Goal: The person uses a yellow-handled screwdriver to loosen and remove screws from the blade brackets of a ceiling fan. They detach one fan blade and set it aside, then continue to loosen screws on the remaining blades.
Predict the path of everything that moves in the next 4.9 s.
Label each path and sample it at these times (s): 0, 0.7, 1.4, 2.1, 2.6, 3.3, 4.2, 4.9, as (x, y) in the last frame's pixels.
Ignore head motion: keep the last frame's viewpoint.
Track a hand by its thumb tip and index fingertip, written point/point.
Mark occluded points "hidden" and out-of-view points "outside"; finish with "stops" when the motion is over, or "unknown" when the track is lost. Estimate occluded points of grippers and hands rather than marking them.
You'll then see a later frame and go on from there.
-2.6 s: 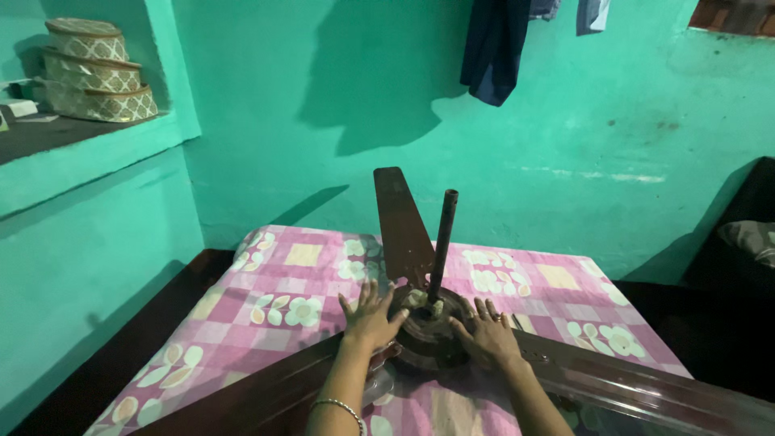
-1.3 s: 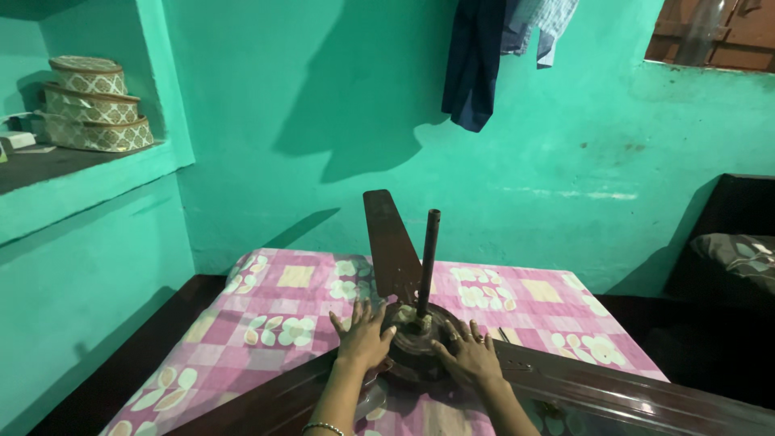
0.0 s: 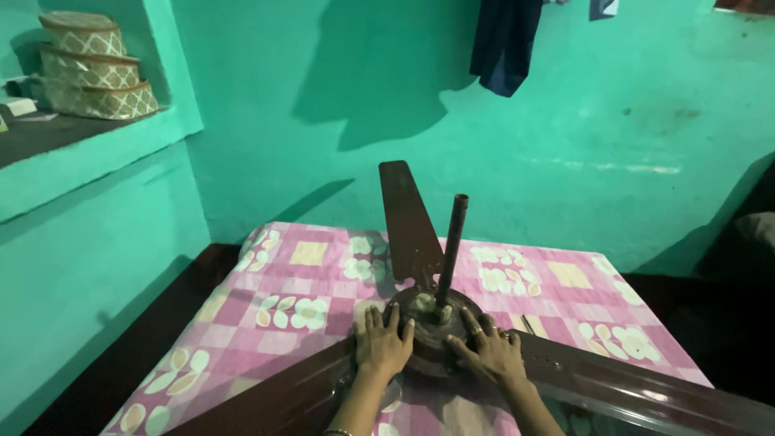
yellow-handled screwdriver: (529, 326) (529, 326) (529, 326) (526, 353) (525, 312) (508, 329) (538, 354) hidden
brown ceiling fan: (436, 329) (436, 329) (436, 329) (436, 329) (436, 329) (436, 329) (436, 350) (430, 341)
left hand: (413, 325)/(395, 304) (416, 332)/(398, 310) (430, 339)/(412, 310) (405, 292)/(400, 282) (416, 305)/(418, 289) (442, 333)/(401, 281) (454, 351)/(424, 304) (402, 321)/(375, 315)
right hand: (453, 348)/(464, 311) (487, 352)/(472, 328) (495, 361)/(483, 331) (525, 354)/(533, 349) (516, 291)/(513, 278) (484, 326)/(472, 312) (483, 328)/(490, 331) (487, 334)/(491, 327)

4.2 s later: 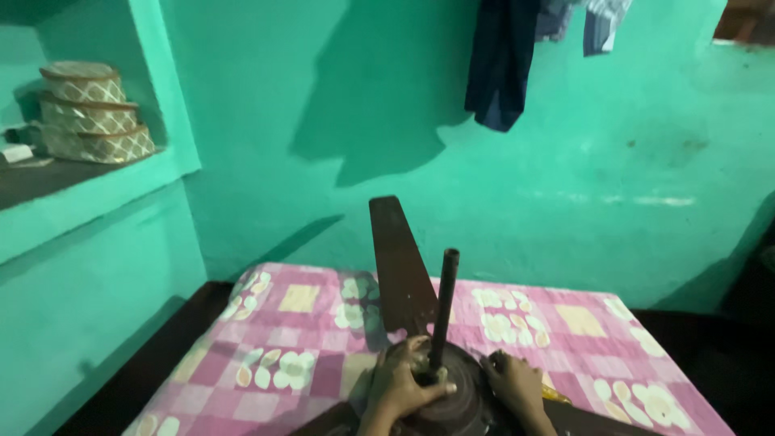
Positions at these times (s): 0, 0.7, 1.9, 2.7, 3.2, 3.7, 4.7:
yellow-handled screwdriver: (545, 391) hidden (528, 378) (516, 379) (509, 357) (509, 333) (520, 351)
brown ceiling fan: (434, 388) (427, 376) (425, 372) (422, 388) stops
left hand: (453, 389)/(423, 335) (400, 353)/(373, 344) (403, 388)/(381, 386) (438, 382)/(376, 326) (474, 378)/(489, 340) (487, 350)/(491, 336) (469, 377)/(413, 320)
right hand: (486, 361)/(493, 364) (490, 367)/(494, 360) (469, 370)/(489, 399) (516, 388)/(530, 379) (519, 361)/(516, 355) (515, 338)/(509, 317) (533, 349)/(551, 301)

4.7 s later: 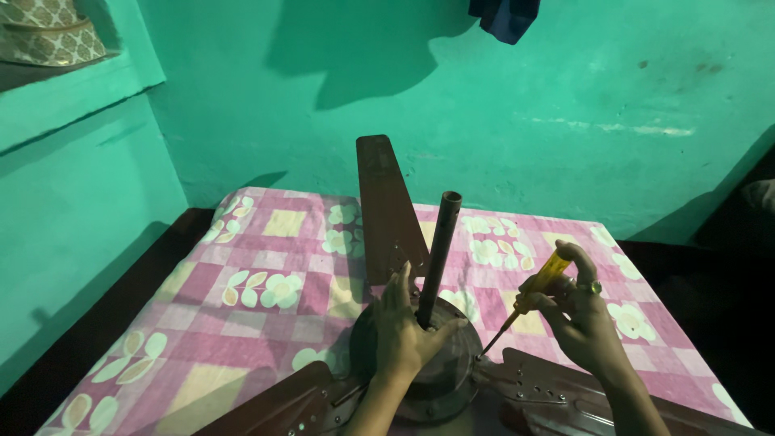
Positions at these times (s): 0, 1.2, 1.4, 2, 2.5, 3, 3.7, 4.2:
yellow-handled screwdriver: (524, 302) (509, 303) (512, 299) (510, 301) (501, 301) (507, 307) (508, 302) (500, 301)
left hand: (465, 325)/(404, 266) (463, 323)/(408, 265) (462, 322)/(410, 265) (460, 320)/(408, 263) (458, 321)/(409, 264) (453, 320)/(408, 266) (435, 320)/(412, 272) (443, 315)/(418, 273)
right hand: (536, 297)/(562, 246) (523, 275)/(529, 243) (522, 265)/(537, 238) (520, 268)/(533, 241) (508, 272)/(517, 248) (513, 244)/(516, 255) (508, 253)/(523, 253) (495, 296)/(501, 291)

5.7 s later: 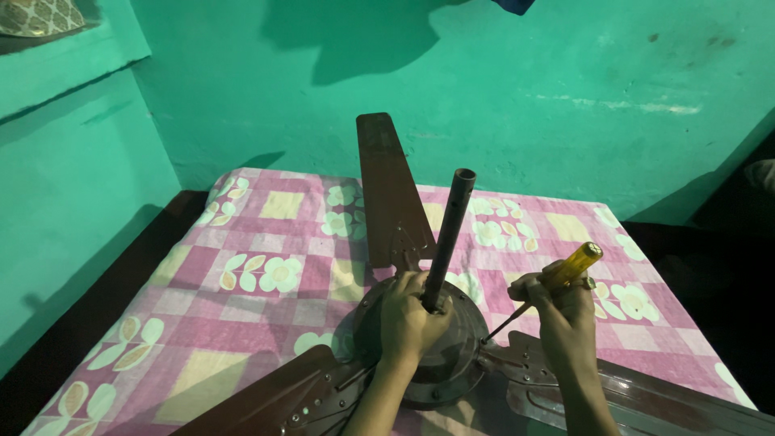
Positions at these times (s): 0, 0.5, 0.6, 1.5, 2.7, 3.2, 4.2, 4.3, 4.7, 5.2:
yellow-handled screwdriver: (541, 292) (534, 292) (529, 289) (514, 282) (516, 287) (516, 283) (517, 276) (518, 276) (522, 277) (524, 274)
left hand: (446, 297)/(435, 277) (445, 297)/(436, 278) (444, 297)/(437, 280) (444, 299)/(437, 280) (459, 300)/(414, 248) (516, 291)/(501, 247) (539, 265)/(518, 245) (541, 266)/(525, 245) (547, 266)/(534, 247) (537, 267)/(530, 252)
right hand: (535, 282)/(541, 275) (528, 285)/(533, 276) (515, 281)/(523, 267) (520, 248)/(539, 224) (532, 246)/(563, 224) (535, 240)/(560, 221) (528, 248)/(544, 222) (534, 249)/(547, 221) (532, 244)/(550, 216) (533, 243)/(554, 225)

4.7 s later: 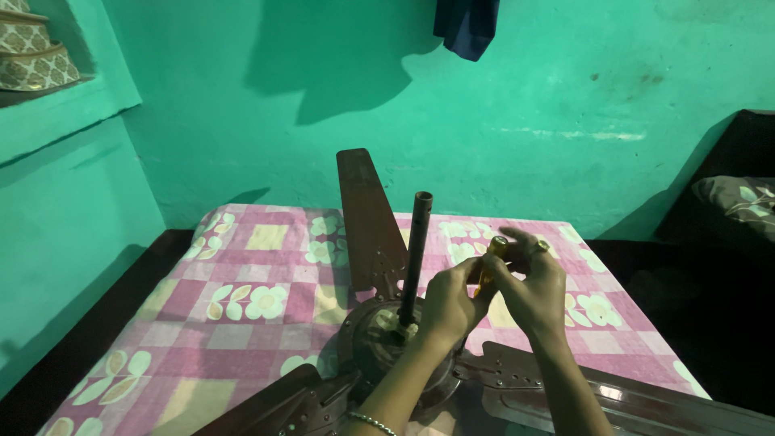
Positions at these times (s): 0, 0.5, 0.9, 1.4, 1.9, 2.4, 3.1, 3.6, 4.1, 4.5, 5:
left hand: (502, 277)/(491, 260) (494, 278)/(487, 266) (495, 280)/(491, 261) (493, 281)/(491, 264) (492, 285)/(482, 263) (493, 286)/(490, 260) (490, 284)/(488, 272) (488, 284)/(485, 271) (480, 288)/(487, 263) (496, 284)/(489, 262) (499, 289)/(490, 268)

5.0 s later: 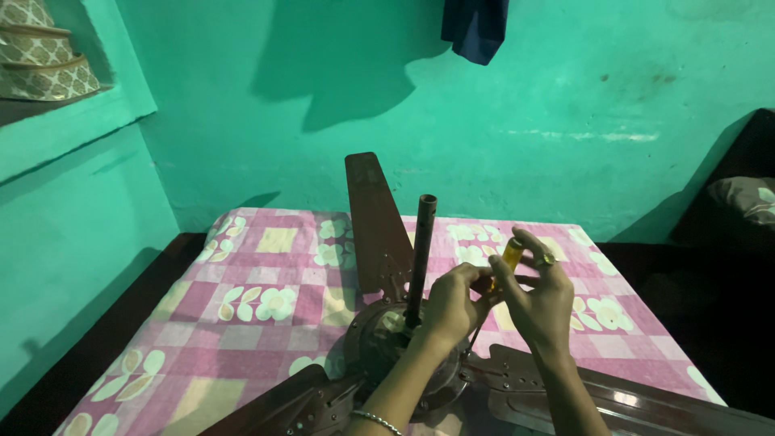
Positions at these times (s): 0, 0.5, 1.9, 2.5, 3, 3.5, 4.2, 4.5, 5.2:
yellow-handled screwdriver: (496, 287) (494, 287) (462, 288) (434, 308) (442, 316) (458, 328) (499, 317) stops
small dark screw: hidden hidden hidden (483, 301) hidden hidden (477, 327) stops
left hand: (505, 292)/(497, 271) (504, 289)/(495, 275) (471, 286)/(462, 275) (447, 309)/(443, 303) (453, 316)/(447, 308) (463, 324)/(458, 316) (448, 346)/(395, 291) (448, 345)/(397, 292) (447, 343)/(398, 296)
right hand: (495, 261)/(519, 230) (500, 264)/(514, 234) (484, 334)/(487, 326) (478, 323)/(478, 319) (488, 330)/(492, 330) (469, 342)/(454, 305) (523, 290)/(530, 255) (518, 291)/(526, 256) (508, 291)/(515, 257)

